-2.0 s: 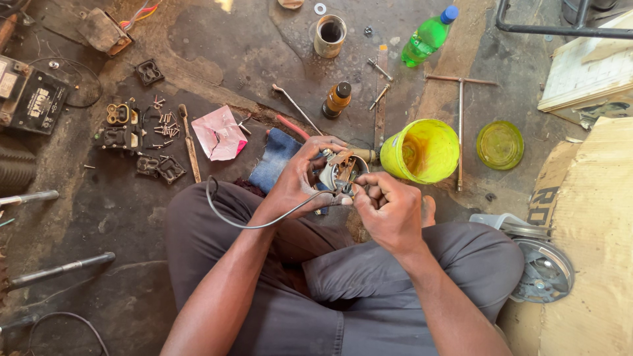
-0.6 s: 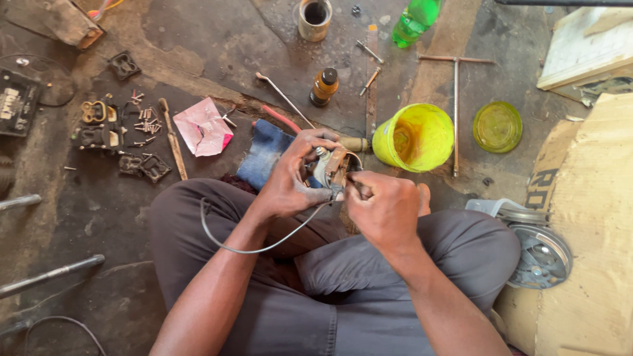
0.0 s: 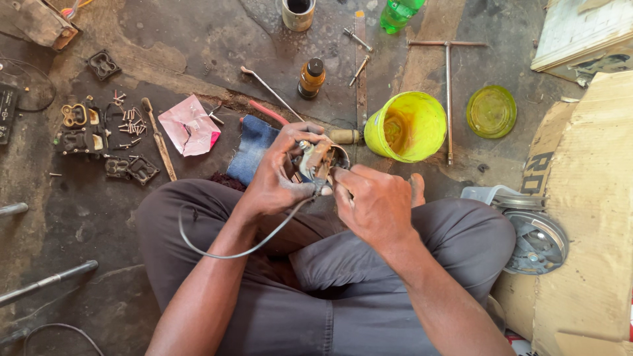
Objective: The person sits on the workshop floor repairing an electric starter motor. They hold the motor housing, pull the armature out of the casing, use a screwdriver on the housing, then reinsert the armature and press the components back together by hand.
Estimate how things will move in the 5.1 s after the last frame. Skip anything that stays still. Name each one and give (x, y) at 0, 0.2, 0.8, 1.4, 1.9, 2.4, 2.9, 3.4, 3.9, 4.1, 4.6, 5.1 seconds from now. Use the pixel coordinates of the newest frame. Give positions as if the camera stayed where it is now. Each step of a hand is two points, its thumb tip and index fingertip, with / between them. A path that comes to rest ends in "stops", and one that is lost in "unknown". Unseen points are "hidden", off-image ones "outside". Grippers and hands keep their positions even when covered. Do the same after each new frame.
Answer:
round metal motor end housing: (323, 164) (321, 161) (324, 164) (322, 165) (322, 164) (321, 164) (319, 164) (320, 159) (338, 147) stops
green-handled screwdriver with yellow shaft: hidden (350, 188) (342, 179) (340, 182) (340, 183) (341, 184) (342, 185) (348, 188) (373, 177) (366, 178) (350, 181) (336, 184)
rusty alligator clamp with grey wire: (318, 156) (313, 151) (319, 156) (314, 156) (314, 153) (315, 155) (311, 153) (315, 145) (331, 132) (330, 128) (326, 134) (331, 130)
left hand: (327, 194)/(323, 139) (326, 193)/(319, 136) (323, 189)/(320, 137) (327, 193)/(319, 138) (326, 192)/(319, 138) (327, 195)/(319, 140) (322, 187)/(316, 137) (326, 190)/(316, 131) (330, 175)/(317, 152) (333, 179)/(337, 154) (334, 178)/(334, 155) (327, 174)/(343, 157)
right hand: (337, 185)/(335, 177) (334, 179)/(330, 167) (337, 175)/(335, 159) (341, 186)/(334, 162) (336, 184)/(327, 166) (334, 188)/(326, 176) (336, 194)/(330, 167) (322, 186)/(327, 165) (336, 170)/(339, 154) (346, 167)/(345, 144) (349, 172)/(344, 147) (350, 171)/(347, 148)

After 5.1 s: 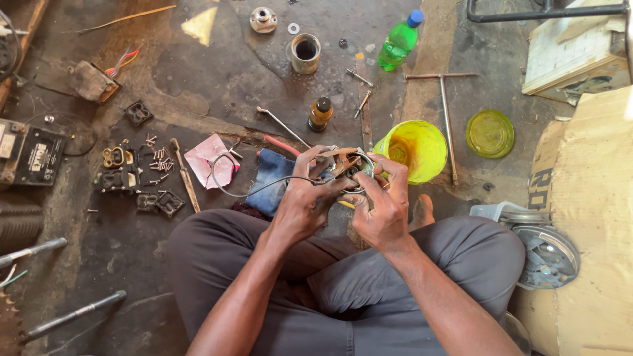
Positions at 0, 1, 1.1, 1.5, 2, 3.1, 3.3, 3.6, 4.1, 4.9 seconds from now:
round metal motor end housing: (349, 171) (294, 150) (304, 158) (325, 181) (325, 179) (321, 197) (323, 198) (325, 195) (312, 175) (319, 179)
motor armature with copper windings: (309, 212) (309, 212) (309, 212) (309, 212) (309, 212) (309, 212) (309, 212) (309, 212) (309, 212) (350, 202)
green-handled screwdriver with yellow shaft: (349, 205) (326, 200) (374, 221) (374, 221) (374, 221) (340, 220) (345, 221) (347, 216) (333, 212) (356, 210)
rusty alligator clamp with grey wire: (340, 158) (273, 140) (285, 148) (301, 172) (302, 168) (309, 187) (314, 184) (318, 179) (305, 158) (307, 163)
left hand: (339, 199)/(353, 183) (295, 174)/(299, 158) (298, 183)/(305, 169) (312, 205)/(320, 191) (305, 204)/(323, 195) (313, 222)/(308, 216) (319, 222)/(316, 219) (322, 224)/(322, 209) (300, 203)/(311, 192) (298, 200)/(313, 189)
right hand: (360, 195)/(356, 174) (328, 186)/(333, 167) (319, 182)/(329, 165) (312, 192)/(322, 161) (315, 185)/(328, 157) (329, 228)/(327, 205) (338, 221)/(332, 204) (334, 215)/(332, 199) (324, 210)/(336, 179) (356, 175)/(358, 166)

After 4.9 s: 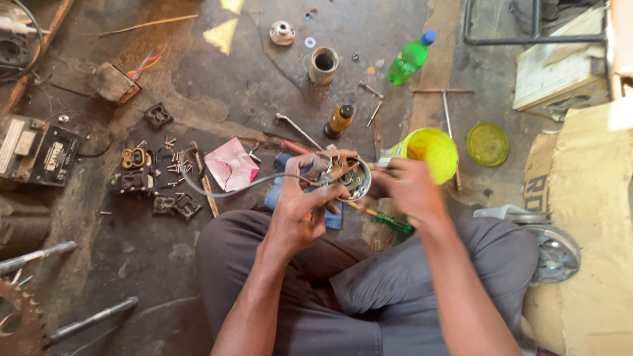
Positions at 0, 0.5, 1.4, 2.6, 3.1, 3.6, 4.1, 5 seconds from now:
round metal motor end housing: (348, 179) (351, 180) (356, 181) (421, 250) (434, 272) (426, 274) (420, 276) (439, 267)
motor armature with copper windings: (379, 201) (412, 194) (400, 196) (461, 261) (481, 291) (470, 292) (461, 287) (477, 282)
rusty alligator clamp with grey wire: (337, 163) (352, 171) (367, 177) (439, 241) (452, 265) (445, 272) (436, 275) (457, 259)
left hand: (326, 200)/(345, 187) (331, 209)/(354, 201) (345, 213)/(356, 203) (408, 281)/(431, 264) (439, 301)/(442, 288) (424, 303)/(439, 290) (415, 308)/(421, 297) (429, 296)/(447, 289)
right hand: (374, 179)/(373, 171) (421, 211)/(436, 174) (402, 223)/(432, 182) (478, 278)/(489, 246) (495, 310)/(518, 287) (488, 310)/(505, 296) (472, 303)/(495, 290) (484, 293)/(511, 275)

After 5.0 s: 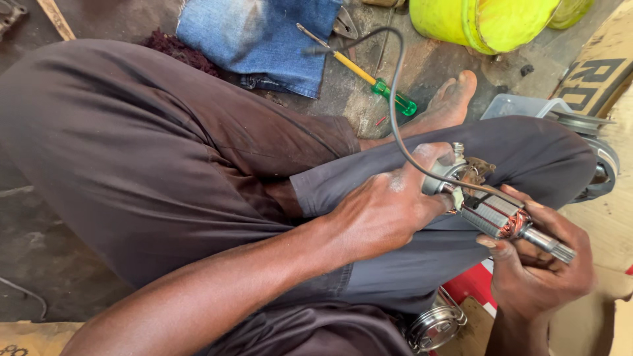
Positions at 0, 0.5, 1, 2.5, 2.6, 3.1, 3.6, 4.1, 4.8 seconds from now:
round metal motor end housing: (445, 178) (429, 179) (424, 172) (411, 161) (412, 166) (411, 167) (416, 180) (425, 182) (429, 179)
motor armature with copper windings: (496, 214) (478, 213) (474, 185) (451, 170) (462, 182) (458, 191) (460, 204) (464, 211) (473, 206)
rusty alligator clamp with grey wire: (475, 173) (456, 178) (442, 146) (425, 123) (434, 134) (436, 151) (440, 168) (451, 177) (457, 173)
left hand: (419, 211)/(445, 206) (412, 216)/(433, 205) (387, 195)/(432, 184) (371, 179)/(419, 174) (376, 189)/(420, 182) (381, 198)/(420, 188) (403, 210)/(419, 179) (410, 221)/(426, 201) (412, 211)/(447, 141)
right hand: (497, 226)/(537, 207) (483, 222)/(511, 212) (488, 201)/(510, 175) (469, 185)/(482, 155) (479, 203)/(499, 163) (490, 209)/(486, 187) (482, 223)/(490, 205) (478, 229)/(499, 214) (487, 222)/(510, 204)

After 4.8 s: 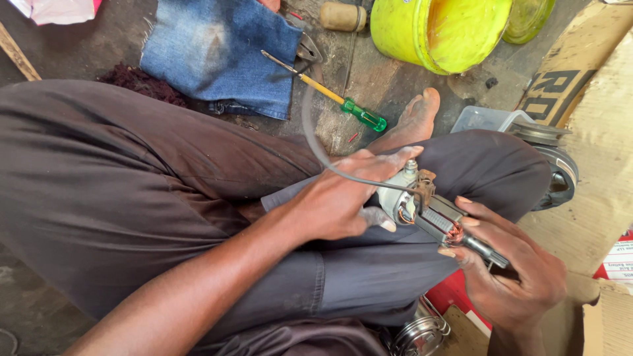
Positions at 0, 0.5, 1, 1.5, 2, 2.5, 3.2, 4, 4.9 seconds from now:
round metal motor end housing: (399, 195) (397, 191) (397, 186) (410, 183) (408, 182) (410, 184) (407, 201) (397, 194) (395, 181)
motor armature with copper windings: (441, 220) (438, 217) (438, 199) (449, 207) (448, 206) (449, 206) (439, 225) (422, 208) (414, 189)
rusty alligator clamp with grey wire: (424, 188) (423, 187) (424, 187) (442, 190) (455, 178) (347, 73) (265, 79) stops
left hand: (385, 226)/(412, 158) (389, 216)/(416, 158) (391, 218)/(411, 161) (401, 214)/(429, 140) (394, 207)/(432, 131) (392, 211)/(431, 144) (382, 220)/(415, 172) (377, 208)/(400, 164) (400, 205)/(399, 147)
right hand: (455, 235)/(474, 217) (450, 232)/(467, 216) (418, 217)/(429, 150) (436, 202)/(425, 162) (442, 192)/(438, 154) (347, 111)/(350, 48) (440, 262)/(461, 214) (423, 231)/(437, 219) (413, 225)/(430, 170)

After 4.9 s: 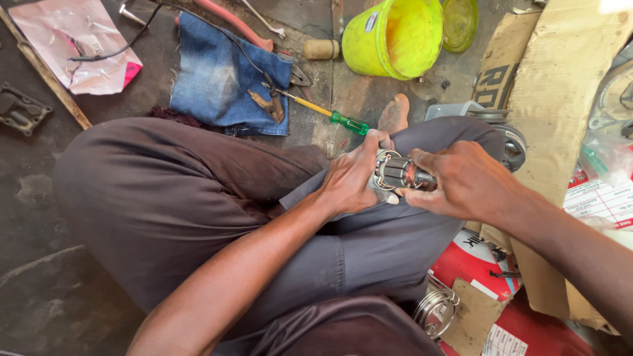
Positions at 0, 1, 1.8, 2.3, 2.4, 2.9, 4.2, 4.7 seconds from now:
round metal motor end housing: (385, 171) (378, 190) (367, 230) (373, 202) (368, 193) (318, 126) (293, 101) (259, 96)
motor armature with copper windings: (402, 173) (416, 193) (394, 238) (405, 202) (399, 191) hidden hidden hidden
left hand: (393, 190)/(383, 143) (368, 201)/(398, 157) (366, 239)/(391, 200) (380, 209)/(395, 169) (378, 201)/(388, 154) (338, 156)/(317, 88) (308, 102)/(282, 93) (268, 92)/(249, 82)
right hand: (406, 201)/(411, 156) (460, 132)/(396, 157) (391, 221)/(366, 198) (439, 148)/(384, 156) (469, 132)/(406, 131) (341, 94)/(324, 77) (320, 108)/(290, 90) (279, 98)/(258, 86)

